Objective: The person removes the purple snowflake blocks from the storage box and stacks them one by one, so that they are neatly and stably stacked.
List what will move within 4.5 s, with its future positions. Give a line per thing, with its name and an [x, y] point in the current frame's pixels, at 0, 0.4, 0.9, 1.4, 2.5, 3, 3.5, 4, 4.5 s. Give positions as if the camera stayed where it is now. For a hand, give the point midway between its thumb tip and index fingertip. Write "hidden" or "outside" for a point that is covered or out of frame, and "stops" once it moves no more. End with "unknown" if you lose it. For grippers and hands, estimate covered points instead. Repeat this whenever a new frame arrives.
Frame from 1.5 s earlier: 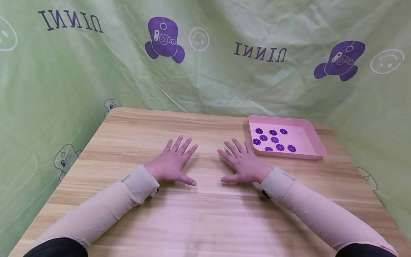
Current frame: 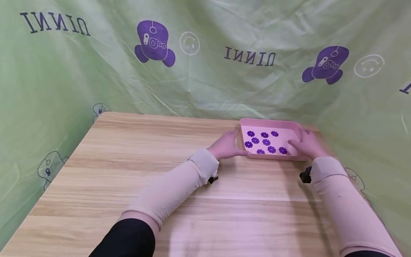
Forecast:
pink plastic tray: [275, 140] [275, 140] [270, 142] [253, 143] [209, 154] [199, 158] [198, 158] [194, 162] [194, 162]
purple snowflake block: [283, 151] [282, 150] [278, 154] [260, 154] [216, 167] [207, 171] [206, 173] stops
purple snowflake block: [275, 133] [274, 134] [270, 136] [254, 136] [214, 146] [206, 150] [204, 150] [201, 153] [201, 153]
purple snowflake block: [265, 135] [264, 134] [259, 137] [244, 138] [202, 148] [193, 152] [192, 152] [188, 155] [188, 155]
purple snowflake block: [266, 142] [266, 142] [261, 145] [244, 145] [202, 157] [192, 162] [190, 162] [186, 165] [186, 165]
left hand: [246, 142] [251, 144] [241, 148] [221, 147] [167, 161] [167, 155] unknown
right hand: [296, 134] [309, 141] [308, 147] [289, 147] [244, 155] [236, 159] [235, 160] stops

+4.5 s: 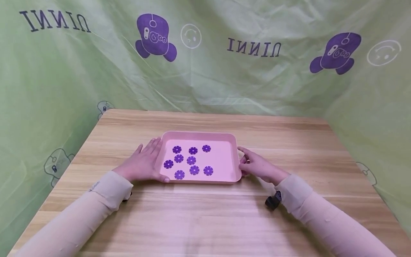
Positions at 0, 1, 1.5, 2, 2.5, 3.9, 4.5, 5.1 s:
purple snowflake block: [208, 171] [208, 171] [205, 173] [200, 173] [201, 172] [245, 151] [255, 156] [254, 157]
right hand: [239, 158] [218, 155] [204, 176] [199, 174] [201, 171] [249, 149] [259, 154] [257, 156]

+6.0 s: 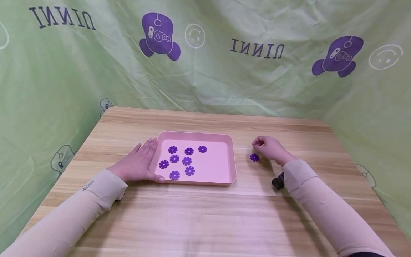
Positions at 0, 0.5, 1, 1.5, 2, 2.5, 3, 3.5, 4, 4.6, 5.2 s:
purple snowflake block: [202, 149] [202, 149] [202, 149] [202, 148] [203, 147] [204, 147] [211, 142] [227, 140] [238, 140] [251, 145] [255, 154]
right hand: [254, 148] [223, 140] [204, 144] [203, 149] [203, 152] [203, 147] [214, 141] [230, 138] [242, 138] [254, 145] [259, 152]

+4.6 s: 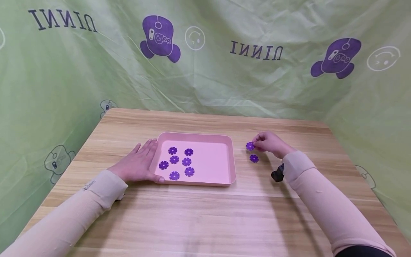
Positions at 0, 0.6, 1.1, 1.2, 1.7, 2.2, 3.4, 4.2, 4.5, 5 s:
purple snowflake block: [250, 146] [255, 155] stops
right hand: [253, 145] [259, 153] [258, 155] [258, 155] [258, 156] [258, 155] [250, 152] [212, 138] [200, 140] [187, 147]

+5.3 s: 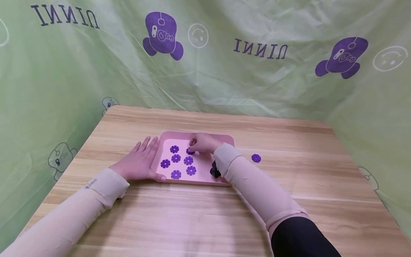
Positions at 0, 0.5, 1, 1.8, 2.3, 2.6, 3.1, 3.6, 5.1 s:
purple snowflake block: [191, 151] [191, 149] [195, 145] [213, 140] [224, 138] [231, 138] [243, 140] [253, 145] [257, 156]
right hand: [189, 150] [191, 151] [198, 143] [215, 138] [227, 136] [233, 136] [246, 139] [255, 143] [260, 156]

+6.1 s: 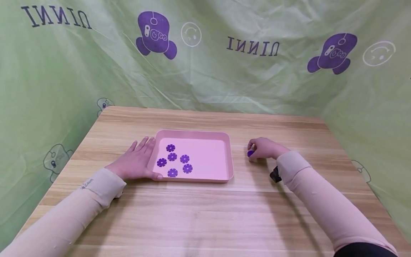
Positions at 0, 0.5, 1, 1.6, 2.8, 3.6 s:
right hand: [250, 156] [250, 156] [246, 148] [229, 140] [185, 153] [185, 159]

